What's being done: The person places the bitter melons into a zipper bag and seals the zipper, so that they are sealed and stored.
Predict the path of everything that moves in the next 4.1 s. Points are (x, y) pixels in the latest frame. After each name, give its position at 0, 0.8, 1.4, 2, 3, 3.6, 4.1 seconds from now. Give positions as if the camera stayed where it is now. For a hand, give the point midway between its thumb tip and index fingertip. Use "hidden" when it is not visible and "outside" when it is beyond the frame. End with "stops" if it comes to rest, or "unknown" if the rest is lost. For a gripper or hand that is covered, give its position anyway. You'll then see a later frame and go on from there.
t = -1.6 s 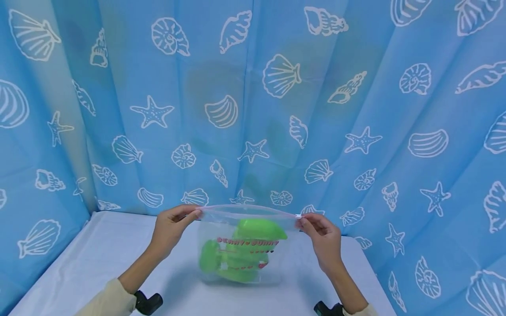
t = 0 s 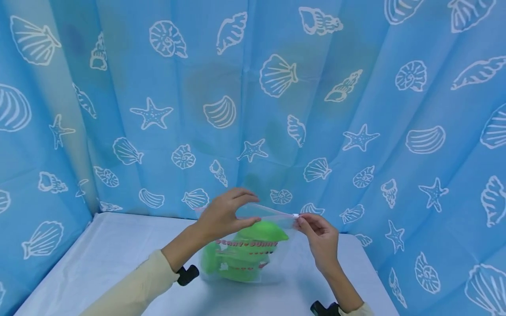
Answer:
left hand: (262, 209) (285, 214) (299, 213) (298, 214) (300, 212) (288, 212) (270, 210)

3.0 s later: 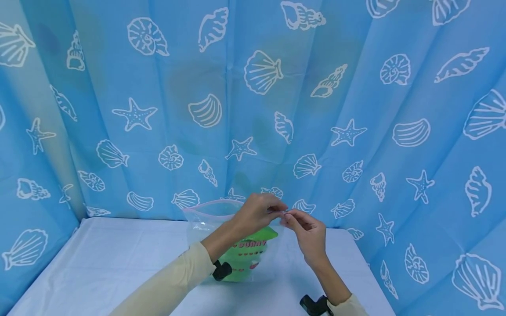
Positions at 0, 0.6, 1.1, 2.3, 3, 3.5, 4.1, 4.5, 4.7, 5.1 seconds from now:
left hand: (288, 210) (277, 210) (259, 209) (221, 206) (207, 205) (203, 204) (203, 204) (202, 205) (202, 205) (202, 201)

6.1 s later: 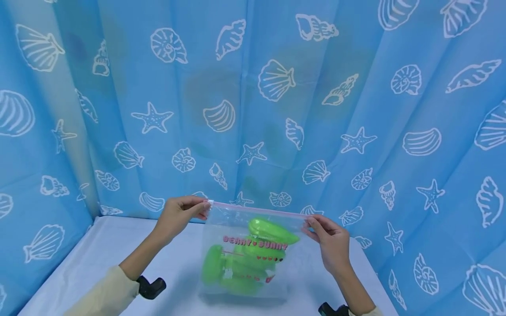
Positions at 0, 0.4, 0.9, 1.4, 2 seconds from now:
clear zipper bag of green bitter melons: (248, 253) (242, 266) (238, 275) (237, 281) (236, 284)
left hand: (215, 202) (211, 211) (210, 221) (211, 232) (209, 239)
right hand: (310, 215) (299, 222) (290, 228) (284, 236) (281, 240)

